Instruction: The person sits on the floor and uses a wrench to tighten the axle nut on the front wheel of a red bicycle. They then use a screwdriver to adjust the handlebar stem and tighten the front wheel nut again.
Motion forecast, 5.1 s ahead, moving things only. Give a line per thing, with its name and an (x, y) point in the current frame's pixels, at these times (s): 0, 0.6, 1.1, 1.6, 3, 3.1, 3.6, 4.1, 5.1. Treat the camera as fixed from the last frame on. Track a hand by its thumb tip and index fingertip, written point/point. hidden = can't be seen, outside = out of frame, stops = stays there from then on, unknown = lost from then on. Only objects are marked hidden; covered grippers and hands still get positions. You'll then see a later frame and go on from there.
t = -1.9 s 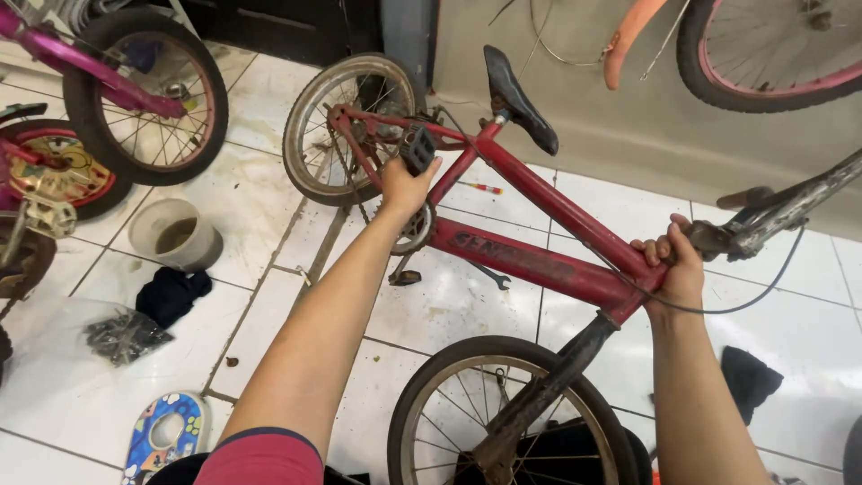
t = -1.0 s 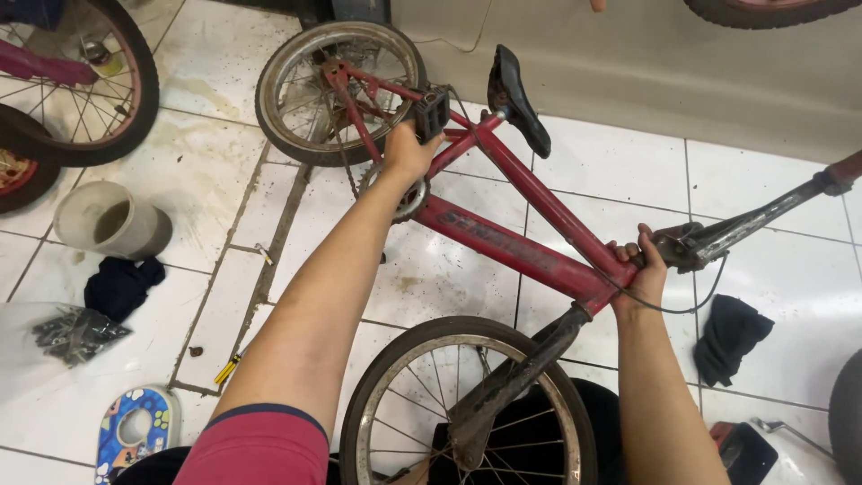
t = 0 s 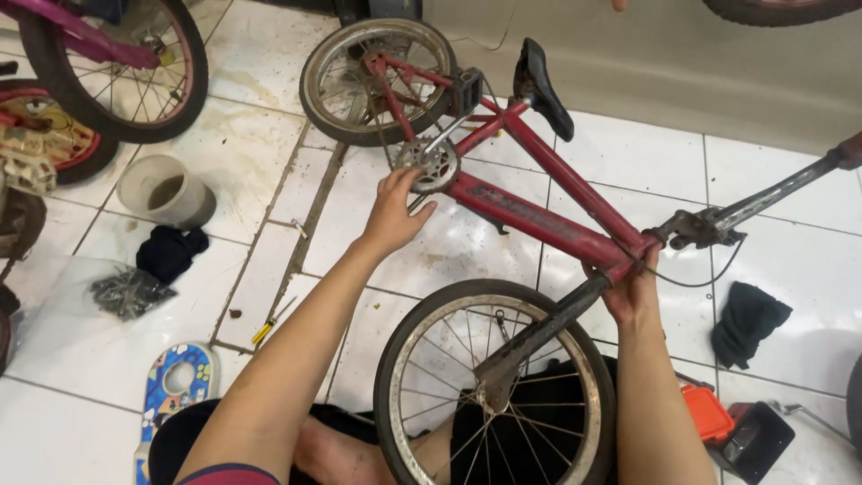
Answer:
L-shaped metal socket wrench: hidden (369, 422) (369, 422) (375, 422) (397, 338) (398, 339) (400, 344) (423, 368) (503, 397)
left hand: (435, 205)/(422, 172) (435, 326)/(425, 308) (294, 311)/(281, 297) (383, 417)/(364, 382) (408, 382)/(400, 368) (408, 384)/(402, 359) (410, 386)/(384, 390) (404, 389)/(373, 334) (413, 380)/(409, 346)
right hand: (658, 238)/(626, 233) (659, 238)/(620, 229) (619, 235)/(602, 234) (627, 240)/(604, 226) (638, 276)/(624, 271) (648, 300)/(639, 301) (415, 338)/(430, 320) (458, 350)/(452, 338) outside

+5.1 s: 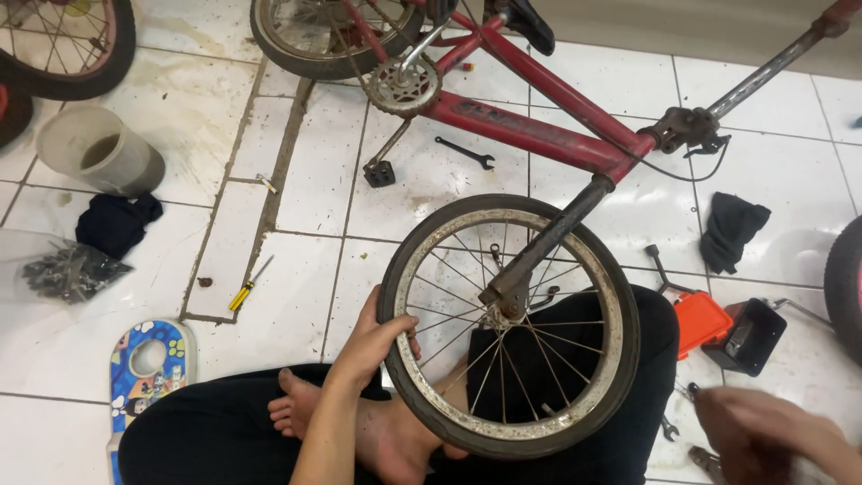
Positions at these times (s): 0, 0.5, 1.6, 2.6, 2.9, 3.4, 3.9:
L-shaped metal socket wrench: (519, 309) (551, 321) (647, 354) (575, 339) (567, 334) (567, 324) (560, 330)
right hand: (702, 432)/(713, 434) (551, 322)/(543, 324) (720, 395)/(667, 398) (592, 343)/(609, 372) (583, 332)/(611, 365) (580, 325)/(609, 356) (569, 335)/(584, 351)

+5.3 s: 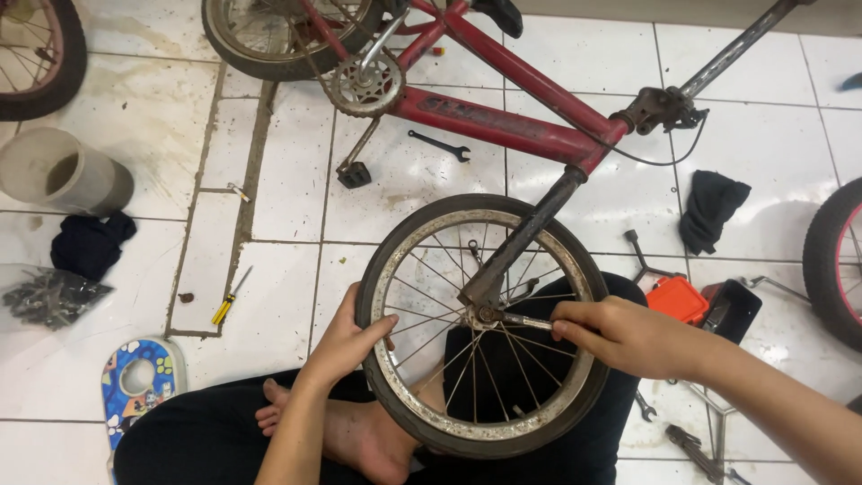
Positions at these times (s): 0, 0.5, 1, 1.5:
L-shaped metal socket wrench: (541, 325) (545, 322) (579, 331) (566, 328)
left hand: (396, 318)/(379, 281) (540, 333)/(542, 262) (531, 295)/(525, 239) (554, 234)/(521, 232)
right hand: (557, 324)/(559, 342) (559, 329)/(549, 316) (709, 331)/(649, 327) (680, 305)/(643, 346)

